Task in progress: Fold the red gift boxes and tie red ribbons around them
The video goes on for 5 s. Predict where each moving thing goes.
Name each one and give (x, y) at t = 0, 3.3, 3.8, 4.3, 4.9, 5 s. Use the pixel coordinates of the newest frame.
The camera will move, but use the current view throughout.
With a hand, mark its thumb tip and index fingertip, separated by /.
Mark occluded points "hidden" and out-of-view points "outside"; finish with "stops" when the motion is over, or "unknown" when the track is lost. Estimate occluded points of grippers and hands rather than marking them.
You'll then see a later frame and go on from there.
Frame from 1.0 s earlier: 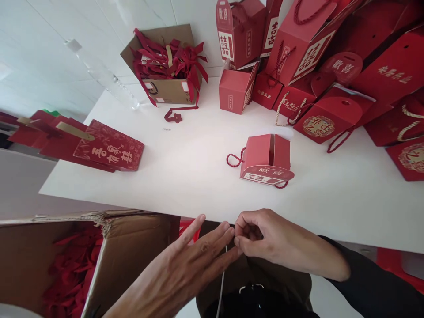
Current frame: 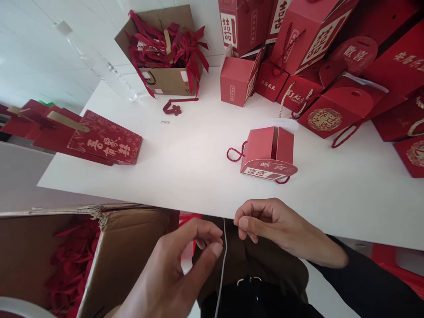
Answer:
red satin ribbon: hidden hidden outside (187, 30) outside outside
left hand: (215, 241)/(222, 239) (141, 55)/(135, 31) outside unknown

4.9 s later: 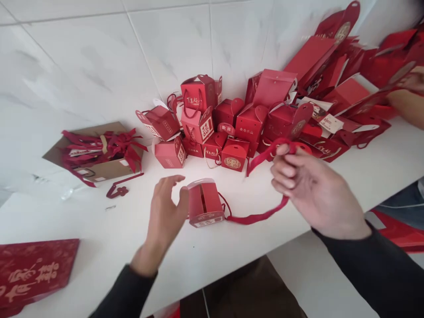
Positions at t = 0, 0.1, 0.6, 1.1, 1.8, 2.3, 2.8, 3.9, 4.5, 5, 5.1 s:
small red gift box with cord handles: (205, 203) (205, 203) (208, 218) (211, 225) (210, 220) (209, 224) (210, 223) (209, 230) (201, 235) stops
red satin ribbon: (277, 205) (288, 184) (223, 206) (224, 220) (236, 210) (244, 243) (249, 251) (205, 215) (188, 234) (185, 235) (185, 235)
left hand: (188, 189)/(189, 184) (188, 184)/(190, 180) (201, 216)/(193, 203) (206, 233)/(210, 216) (223, 238)/(230, 230) (209, 233)/(211, 218) (207, 226)/(214, 220) (191, 219)/(199, 220) (177, 237)/(174, 230) stops
right hand: (279, 156)/(275, 161) (294, 138)/(283, 146) (216, 223)/(217, 219) (219, 229)/(221, 244) (235, 204)/(236, 214) (238, 213)/(251, 229) (224, 206)/(236, 217) (206, 211)/(200, 207) (190, 225)/(195, 234) (187, 225)/(192, 234) (187, 225)/(190, 232)

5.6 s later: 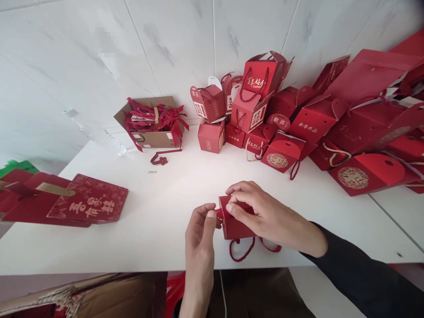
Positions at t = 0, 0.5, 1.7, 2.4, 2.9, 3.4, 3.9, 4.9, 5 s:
small red gift box with cord handles: (237, 220) (242, 215) (246, 217) (250, 221) (254, 223) (253, 224) (250, 223) (246, 223) (246, 223)
red satin ribbon: (221, 214) (210, 215) (226, 216) (233, 206) (218, 215) (241, 214) (244, 213) (236, 224) (237, 224)
left hand: (212, 210)/(216, 208) (162, 217)/(158, 219) (212, 208)/(217, 209) (227, 195)/(235, 195) (250, 201)/(249, 228) (250, 208)/(256, 211) (237, 208)/(242, 208) (202, 216)/(215, 212) (219, 220)/(220, 211)
right hand: (228, 204)/(229, 212) (249, 218)/(247, 184) (264, 207)/(269, 217) (259, 203)/(259, 209) (254, 186)/(228, 170) (262, 202)/(259, 214) (250, 204)/(250, 212) (279, 199)/(282, 208) (268, 204)/(278, 226)

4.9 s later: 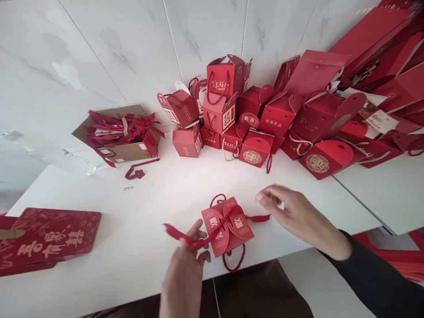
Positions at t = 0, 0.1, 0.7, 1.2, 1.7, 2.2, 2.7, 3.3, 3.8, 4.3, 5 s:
small red gift box with cord handles: (227, 227) (227, 227) (232, 227) (234, 227) (234, 232) (234, 231) (234, 231) (235, 231) (235, 229) (233, 232) (234, 227)
red satin ribbon: (217, 230) (218, 230) (223, 227) (223, 230) (222, 208) (227, 210) (229, 215) (232, 218) (225, 216) (227, 215) (228, 212)
left hand: (180, 230)/(197, 221) (197, 231)/(200, 219) (201, 235)/(218, 245) (189, 231)/(202, 227) (217, 207)/(222, 217) (225, 219)/(227, 220) (221, 217)/(221, 217) (232, 221)/(236, 212) (205, 215)/(214, 216) (215, 220)/(218, 205) (223, 215)/(229, 214)
right hand: (254, 197)/(259, 204) (245, 204)/(257, 222) (239, 210)/(240, 212) (252, 212)/(252, 216) (228, 221)/(228, 224) (240, 213)/(237, 212) (240, 221)/(237, 218) (246, 218)/(238, 209) (252, 214)/(248, 213) (234, 221)/(228, 213) (248, 208)/(246, 215)

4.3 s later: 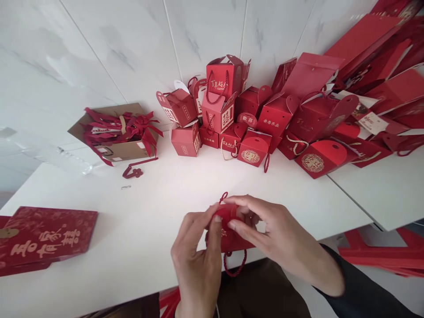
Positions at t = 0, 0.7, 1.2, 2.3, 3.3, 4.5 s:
red satin ribbon: (227, 213) (227, 210) (231, 208) (231, 208) (232, 221) (230, 210)
left hand: (215, 218)/(218, 203) (223, 212)/(228, 212) (223, 204)/(228, 212) (231, 209)/(233, 205) (246, 222)/(247, 230) (234, 206)/(238, 217)
right hand: (233, 218)/(228, 211) (247, 206)/(245, 212) (247, 207)/(245, 211) (241, 216)/(230, 218) (237, 212)/(237, 214) (232, 210)/(240, 217)

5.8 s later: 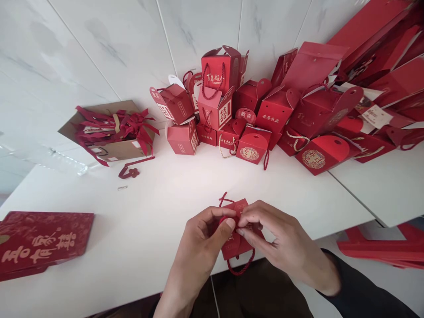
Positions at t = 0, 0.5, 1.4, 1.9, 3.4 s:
left hand: (237, 216)/(239, 216) (230, 226)/(239, 212) (230, 215)/(235, 212) (228, 225)/(239, 222) (219, 241)/(226, 242)
right hand: (242, 226)/(239, 230) (242, 221)/(229, 210) (239, 222)/(226, 213) (237, 216)/(234, 220) (252, 211)/(246, 213)

